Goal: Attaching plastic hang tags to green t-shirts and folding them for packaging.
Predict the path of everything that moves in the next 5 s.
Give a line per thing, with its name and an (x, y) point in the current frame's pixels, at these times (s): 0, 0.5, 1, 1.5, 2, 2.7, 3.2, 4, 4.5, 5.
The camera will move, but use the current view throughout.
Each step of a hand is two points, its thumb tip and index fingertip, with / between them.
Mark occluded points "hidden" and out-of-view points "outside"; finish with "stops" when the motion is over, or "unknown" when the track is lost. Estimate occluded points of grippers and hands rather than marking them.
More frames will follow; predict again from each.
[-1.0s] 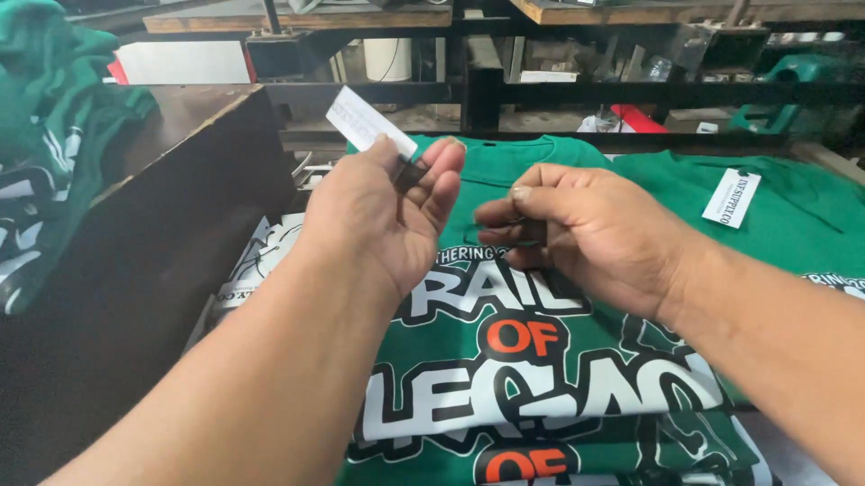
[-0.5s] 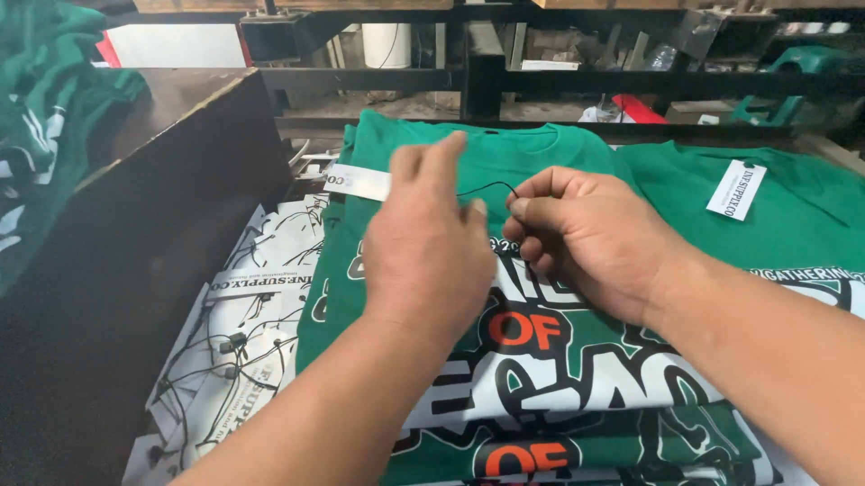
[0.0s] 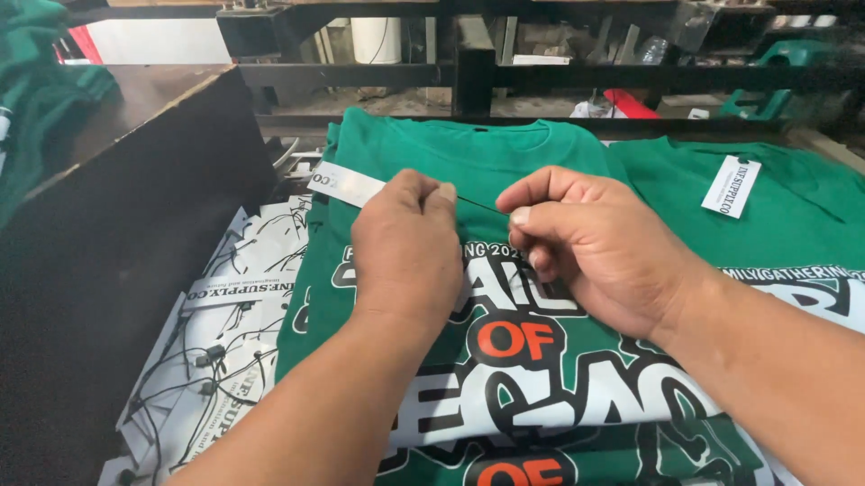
left hand: (444, 189)/(449, 214) (433, 191)/(428, 178) (507, 243)/(523, 195) (445, 208)/(455, 209) (483, 217)/(480, 219) (474, 237)/(481, 238) (493, 226)/(493, 239) (480, 211)/(471, 226) (483, 211)/(475, 222) (505, 227)/(496, 231)
right hand: (516, 217)/(509, 207) (529, 207)/(524, 195) (510, 221)/(526, 200) (512, 220)/(512, 205) (511, 218)/(519, 196) (545, 199)/(552, 183) (512, 219)/(519, 201) (515, 209)/(509, 231) (509, 215)/(515, 236) (522, 212)/(529, 236)

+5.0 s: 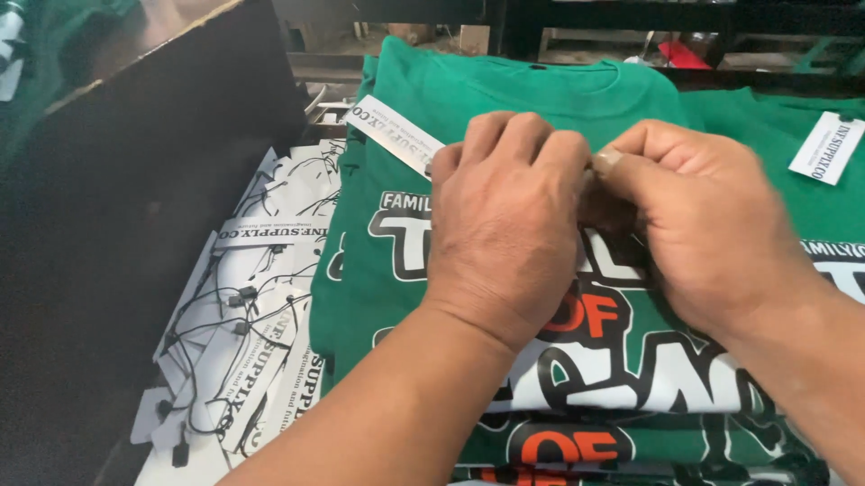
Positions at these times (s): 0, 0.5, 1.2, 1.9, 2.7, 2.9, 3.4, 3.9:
white hang tag with black string: (399, 138) (399, 144) (411, 144) (360, 120) (356, 133) (354, 132) (356, 127) (357, 123)
left hand: (575, 176)/(565, 181) (565, 192)/(572, 182) (563, 193)/(569, 174) (448, 72)/(471, 55) (435, 114)/(450, 99) (435, 113)/(449, 101) (441, 108)/(453, 99) (441, 105)/(457, 99)
right hand: (592, 162)/(600, 190) (602, 169)/(622, 182) (618, 176)/(623, 196) (554, 68)/(546, 46) (526, 89)/(517, 64) stops

